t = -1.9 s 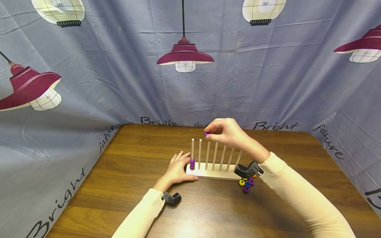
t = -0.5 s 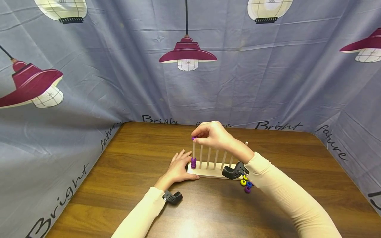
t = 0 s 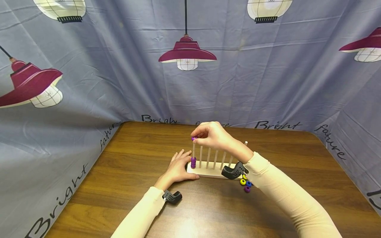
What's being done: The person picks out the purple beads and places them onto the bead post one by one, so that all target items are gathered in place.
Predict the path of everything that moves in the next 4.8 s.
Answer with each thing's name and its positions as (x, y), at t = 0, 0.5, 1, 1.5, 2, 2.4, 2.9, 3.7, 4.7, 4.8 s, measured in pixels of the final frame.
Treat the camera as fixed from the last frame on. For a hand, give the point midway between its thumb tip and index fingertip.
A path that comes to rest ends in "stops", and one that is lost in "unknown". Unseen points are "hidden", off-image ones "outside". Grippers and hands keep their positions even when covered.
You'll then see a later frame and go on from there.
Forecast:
purple bead: (193, 139) (193, 157) stops
right hand: (196, 140) (197, 140) (197, 140) (209, 135) (240, 133) (257, 141) (264, 163) (260, 180) (257, 182) (257, 182)

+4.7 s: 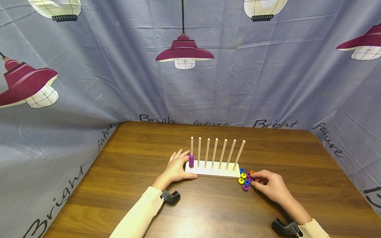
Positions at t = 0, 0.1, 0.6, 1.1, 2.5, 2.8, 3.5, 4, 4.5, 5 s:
purple bead: (251, 180) (251, 180) (251, 181) (251, 180) (252, 179) (253, 177) (254, 164) (256, 147) (250, 136) (236, 128)
right hand: (255, 181) (255, 181) (255, 182) (255, 182) (256, 181) (258, 179) (258, 165) (260, 149) (253, 137) (239, 129)

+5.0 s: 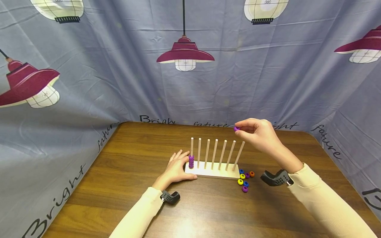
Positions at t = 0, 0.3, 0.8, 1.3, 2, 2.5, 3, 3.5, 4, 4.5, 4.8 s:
purple bead: (236, 129) (227, 127) (214, 130) (202, 131) (195, 133) (193, 134) (192, 136) (193, 139) (193, 139) (192, 154) (192, 154)
right hand: (239, 130) (230, 129) (217, 131) (205, 132) (197, 133) (195, 135) (195, 137) stops

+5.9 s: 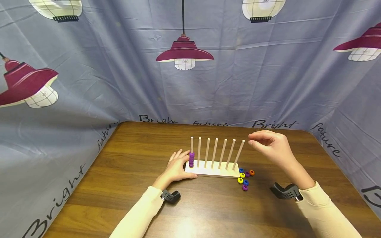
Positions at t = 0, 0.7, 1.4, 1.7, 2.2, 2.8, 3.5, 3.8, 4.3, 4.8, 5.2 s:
right hand: (254, 141) (257, 167) (255, 174) (254, 173) (253, 174) (251, 175) (252, 175) (252, 176) (253, 175) (254, 174) (256, 172)

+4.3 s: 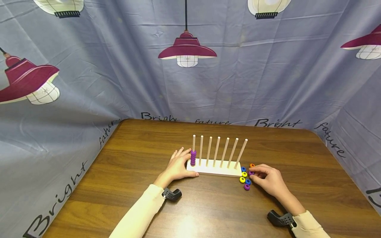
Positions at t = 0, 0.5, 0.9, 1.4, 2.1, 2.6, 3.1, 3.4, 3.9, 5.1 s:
purple bead: (252, 173) (253, 172) (255, 171) (257, 168) (258, 146) (250, 132) (231, 126) (217, 127) (202, 128) (195, 135)
right hand: (255, 175) (256, 174) (258, 172) (260, 169) (261, 147) (254, 133) (233, 128) (220, 128) (205, 129) (198, 135)

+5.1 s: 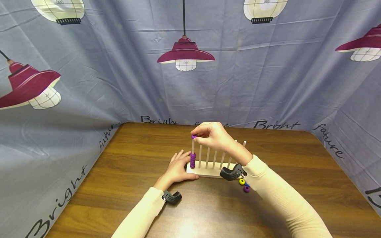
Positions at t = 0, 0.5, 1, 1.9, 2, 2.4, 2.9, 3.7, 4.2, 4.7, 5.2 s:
purple bead: (194, 137) (194, 139) (193, 140) (193, 139) (193, 139) (193, 139) (193, 152) stops
right hand: (197, 138) (196, 140) (196, 140) (197, 140) (197, 140) (197, 140) (197, 140) (213, 133) (247, 135) (262, 154) (260, 178)

